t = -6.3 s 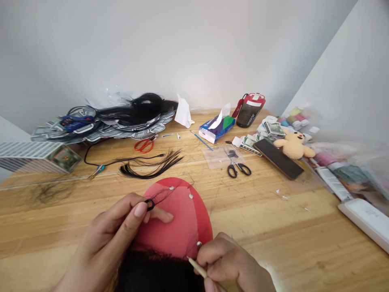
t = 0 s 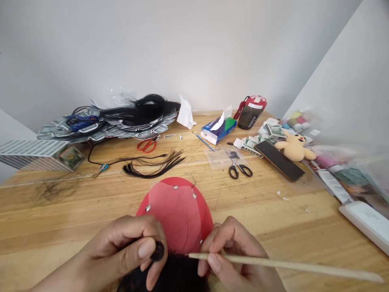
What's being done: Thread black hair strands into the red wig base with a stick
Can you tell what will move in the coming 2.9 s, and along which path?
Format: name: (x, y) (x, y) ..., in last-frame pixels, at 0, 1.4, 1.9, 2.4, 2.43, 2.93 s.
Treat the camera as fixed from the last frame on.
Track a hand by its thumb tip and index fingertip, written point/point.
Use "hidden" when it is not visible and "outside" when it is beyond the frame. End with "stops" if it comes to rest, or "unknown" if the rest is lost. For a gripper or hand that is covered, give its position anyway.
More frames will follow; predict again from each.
thin wooden stick: (284, 265) (271, 241) (271, 238) (320, 233) (323, 237) (209, 230)
small bundle of black hair strands: (156, 251) (163, 256) (157, 246) (82, 187) (85, 188) (157, 198)
left hand: (153, 242)/(151, 283) (160, 247)/(144, 284) (159, 240)/(149, 278) (92, 157)/(97, 181) (97, 158)/(103, 181) (150, 199)/(157, 195)
right hand: (212, 249)/(206, 256) (205, 232)/(210, 242) (215, 225)/(211, 237) (261, 194)/(261, 198) (267, 192)/(266, 195) (200, 239)/(187, 243)

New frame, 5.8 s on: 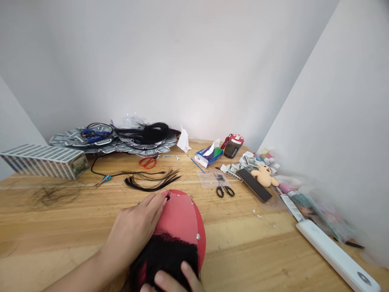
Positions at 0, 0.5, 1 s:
left hand: (156, 202)/(165, 199) (155, 203)/(164, 199) (162, 209)/(163, 199)

